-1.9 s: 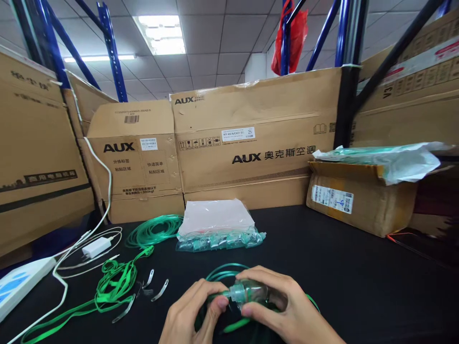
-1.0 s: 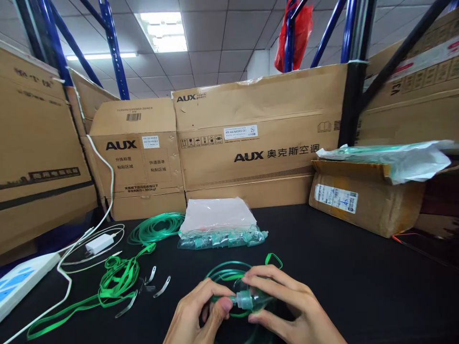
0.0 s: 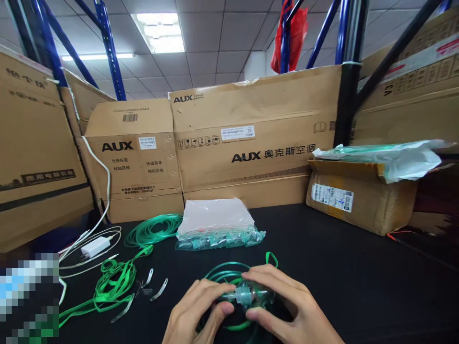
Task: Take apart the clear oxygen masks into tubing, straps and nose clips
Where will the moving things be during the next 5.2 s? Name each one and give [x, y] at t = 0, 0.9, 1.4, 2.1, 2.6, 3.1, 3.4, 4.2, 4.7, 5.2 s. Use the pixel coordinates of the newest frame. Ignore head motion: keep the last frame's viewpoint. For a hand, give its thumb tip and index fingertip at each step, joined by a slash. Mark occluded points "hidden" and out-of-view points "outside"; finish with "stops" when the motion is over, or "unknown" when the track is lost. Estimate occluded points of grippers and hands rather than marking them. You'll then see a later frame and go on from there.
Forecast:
right hand: [246, 309]/[239, 279] [246, 314]/[243, 289] [245, 324]/[240, 290] [244, 326]/[239, 294] [249, 314]/[241, 282] [247, 320]/[240, 285] [245, 323]/[238, 286] [247, 308]/[241, 278] [246, 308]/[246, 290] [243, 314]/[245, 296]

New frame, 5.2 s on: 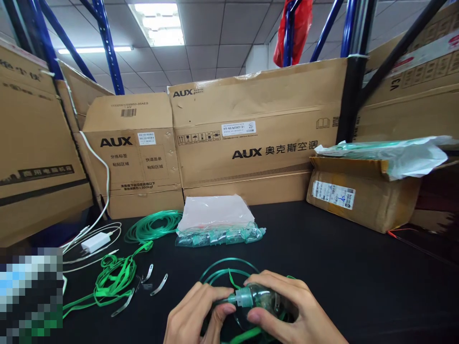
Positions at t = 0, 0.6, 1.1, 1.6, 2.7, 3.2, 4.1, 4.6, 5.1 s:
clear oxygen mask with green tubing and strap: [246, 297] [246, 299] [244, 298] [245, 297] [243, 307] [240, 307] [246, 294] [247, 297] [245, 299]
right hand: [243, 310]/[244, 292] [244, 321]/[240, 291] [241, 319]/[238, 292] [248, 314]/[243, 283] [258, 314]/[240, 300] [245, 324]/[239, 294] [247, 306]/[243, 282] [245, 309]/[241, 287] [242, 318]/[238, 289]

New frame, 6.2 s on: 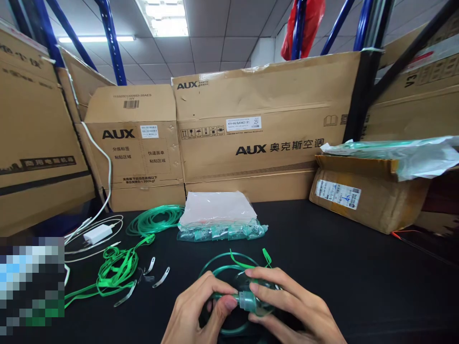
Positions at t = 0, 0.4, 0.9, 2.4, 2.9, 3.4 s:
clear oxygen mask with green tubing and strap: [247, 299] [247, 301] [245, 287] [259, 287] [263, 279] [256, 275]
left hand: [233, 295]/[235, 303] [230, 297]/[233, 301] [224, 290]/[229, 273] [231, 282]/[229, 270] [242, 289]/[242, 268] [235, 253]/[232, 261]
right hand: [260, 313]/[250, 293] [250, 324]/[247, 292] [251, 296]/[245, 271] unknown

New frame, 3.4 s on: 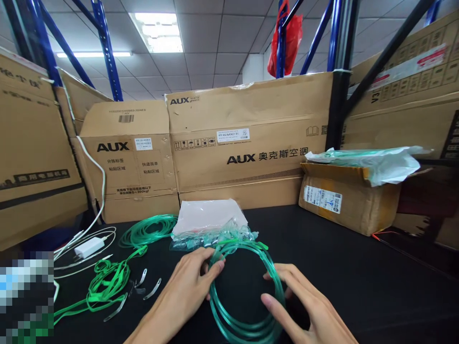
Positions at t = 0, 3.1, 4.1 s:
clear oxygen mask with green tubing and strap: [242, 281] [272, 286] [286, 278]
left hand: [223, 261]/[222, 269] [249, 271]/[234, 295] [244, 212]/[240, 205]
right hand: [268, 291]/[266, 287] [280, 269]/[290, 286] [295, 252]/[291, 252]

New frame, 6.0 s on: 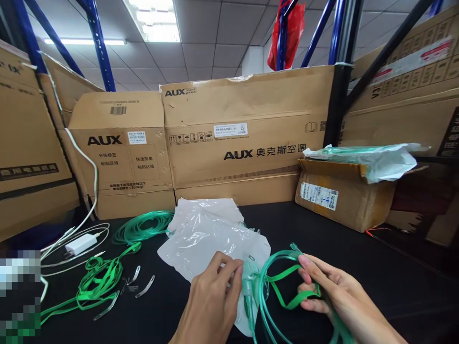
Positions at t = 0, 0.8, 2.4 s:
clear oxygen mask with green tubing and strap: [281, 294] [267, 296] [256, 283]
white and clear plastic pouch: [212, 253] [214, 246] [201, 249]
left hand: [238, 267]/[250, 265] [243, 277]/[255, 274] [240, 270]/[249, 260]
right hand: [290, 256]/[296, 266] [254, 259]/[273, 286] [268, 293]/[259, 260]

